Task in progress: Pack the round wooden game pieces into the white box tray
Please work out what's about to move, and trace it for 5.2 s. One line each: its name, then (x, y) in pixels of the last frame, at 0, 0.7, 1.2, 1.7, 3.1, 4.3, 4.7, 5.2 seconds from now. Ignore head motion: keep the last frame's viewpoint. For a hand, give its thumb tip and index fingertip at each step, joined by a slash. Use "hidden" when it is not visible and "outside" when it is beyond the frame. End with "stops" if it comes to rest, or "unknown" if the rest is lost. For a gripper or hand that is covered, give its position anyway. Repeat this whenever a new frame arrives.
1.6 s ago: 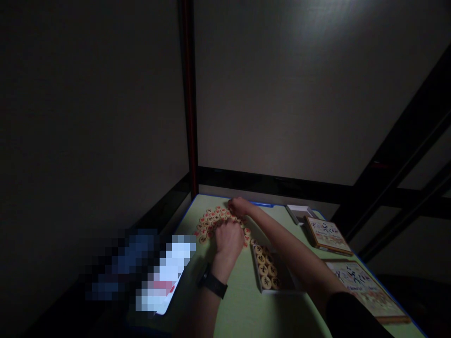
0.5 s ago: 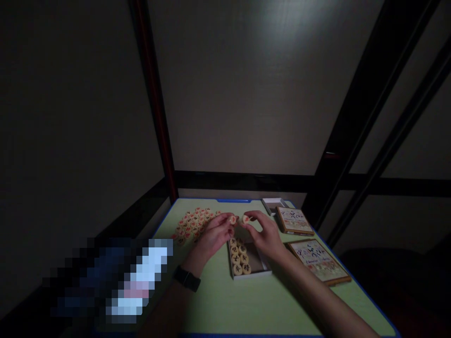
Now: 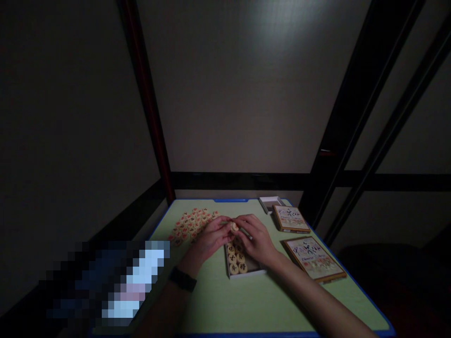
round wooden game piece: (235, 228) (239, 229) hidden hidden hidden (243, 241) stops
left hand: (232, 227)/(232, 222) (236, 225)/(232, 224) (232, 233)/(233, 240) (228, 227)/(230, 237) (230, 231)/(231, 239) (215, 229)/(216, 228) (217, 230)/(218, 230) (217, 229)/(218, 232)
right hand: (237, 230)/(229, 222) (241, 230)/(236, 228) (246, 243)/(245, 243) (246, 242)/(244, 241) (249, 244)/(241, 237) (252, 243)/(244, 229) (251, 242)/(243, 231) (250, 243)/(242, 233)

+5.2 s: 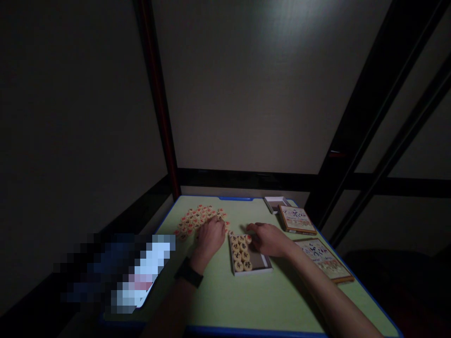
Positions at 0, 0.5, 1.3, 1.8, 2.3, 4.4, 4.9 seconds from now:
round wooden game piece: hidden hidden hidden hidden hidden (213, 212) (238, 219)
round wooden game piece: hidden hidden hidden hidden (240, 246) hidden (236, 225)
left hand: (222, 226)/(223, 229) (217, 223)/(220, 220) (216, 225)/(219, 223) (243, 237)/(245, 239) (243, 238)/(243, 241) (222, 217)/(225, 225) (239, 219)/(238, 228)
right hand: (255, 242)/(247, 231) (254, 242)/(245, 233) (235, 223)/(229, 225) (232, 227)/(229, 229) unknown

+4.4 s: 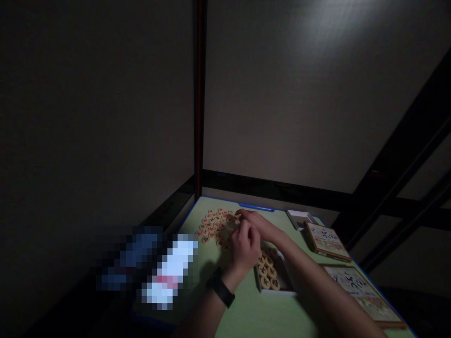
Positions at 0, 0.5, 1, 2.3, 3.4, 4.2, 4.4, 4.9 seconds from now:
round wooden game piece: (237, 219) (265, 231) (272, 239) hidden (272, 255) (273, 254) hidden hidden
left hand: (251, 227)/(254, 236) (269, 232)/(264, 241) (271, 238)/(268, 235) (266, 246)/(266, 253) (267, 247)/(266, 254) (233, 230)/(231, 233) (233, 230)/(232, 233) (232, 227)/(234, 227)
right hand: (243, 225)/(237, 218) (269, 242)/(263, 227) (272, 243)/(267, 237) (280, 255)/(276, 252) (281, 255)/(276, 251) (281, 254)/(274, 249) (278, 258)/(273, 255) (276, 256)/(271, 253)

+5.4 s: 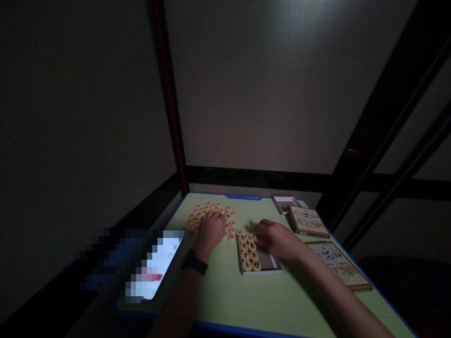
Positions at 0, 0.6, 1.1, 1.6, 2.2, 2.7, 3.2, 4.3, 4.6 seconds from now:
left hand: (223, 221)/(225, 222) (212, 224)/(222, 220) (219, 223)/(221, 223) (221, 222)/(222, 223) (222, 224)/(221, 221) (220, 226)/(223, 223) (193, 201)/(194, 198) (247, 222)/(247, 216) (257, 223)/(254, 216)
right hand: (260, 240)/(253, 235) (263, 244)/(255, 238) (264, 244)/(256, 238) (263, 245)/(251, 234) (260, 239)/(253, 232) (255, 230)/(249, 223) (207, 208)/(203, 209) (253, 218)/(252, 213) (262, 220)/(260, 211)

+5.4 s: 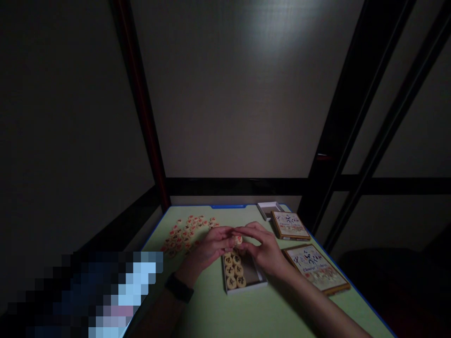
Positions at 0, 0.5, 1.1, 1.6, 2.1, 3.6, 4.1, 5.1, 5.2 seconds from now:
round wooden game piece: (238, 239) (240, 240) hidden hidden hidden (244, 260) stops
left hand: (238, 242)/(240, 235) (238, 244)/(238, 232) (225, 224)/(223, 236) (226, 226)/(224, 238) (226, 227)/(224, 237) (204, 257)/(210, 247) (207, 251)/(215, 245) (245, 235)/(241, 227) (241, 233)/(235, 226)
right hand: (236, 243)/(233, 229) (240, 244)/(235, 235) (250, 268)/(238, 262) (247, 261)/(241, 258) (247, 258)/(243, 259) (247, 240)/(249, 243) (247, 240)/(248, 243) (244, 238)/(236, 231) (243, 235)/(238, 229)

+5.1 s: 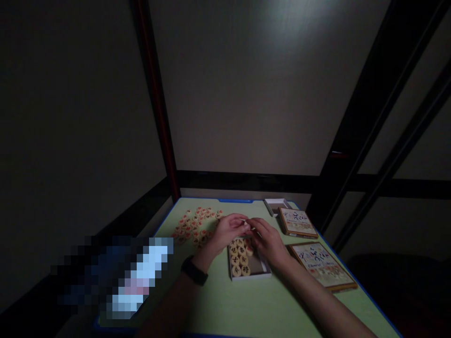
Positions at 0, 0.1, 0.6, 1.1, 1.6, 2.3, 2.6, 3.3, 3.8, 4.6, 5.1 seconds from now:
round wooden game piece: (246, 223) (243, 221) (236, 221) (244, 228) hidden hidden hidden hidden hidden hidden hidden
round wooden game piece: hidden hidden hidden hidden hidden hidden hidden hidden (226, 214) (243, 227) (243, 227)
round wooden game piece: hidden hidden hidden hidden hidden hidden hidden hidden (224, 217) (241, 228) (242, 229)
left hand: (251, 228)/(247, 220) (247, 226)/(242, 219) (241, 226)/(236, 217) (249, 234)/(244, 226) (216, 245)/(219, 241) (216, 248)/(216, 245) (217, 249)/(218, 241) (217, 240)/(216, 238) (224, 210)/(226, 212) (241, 217)/(245, 229) (240, 215)/(243, 226)
right hand: (250, 231)/(243, 224) (250, 228)/(244, 222) (250, 225)/(248, 219) (246, 234)/(242, 227) (248, 236)/(241, 232) (213, 216)/(210, 218) (211, 213)/(209, 210) (208, 214)/(205, 214) (230, 219)/(224, 210) (244, 231)/(241, 226) (246, 231)/(241, 224)

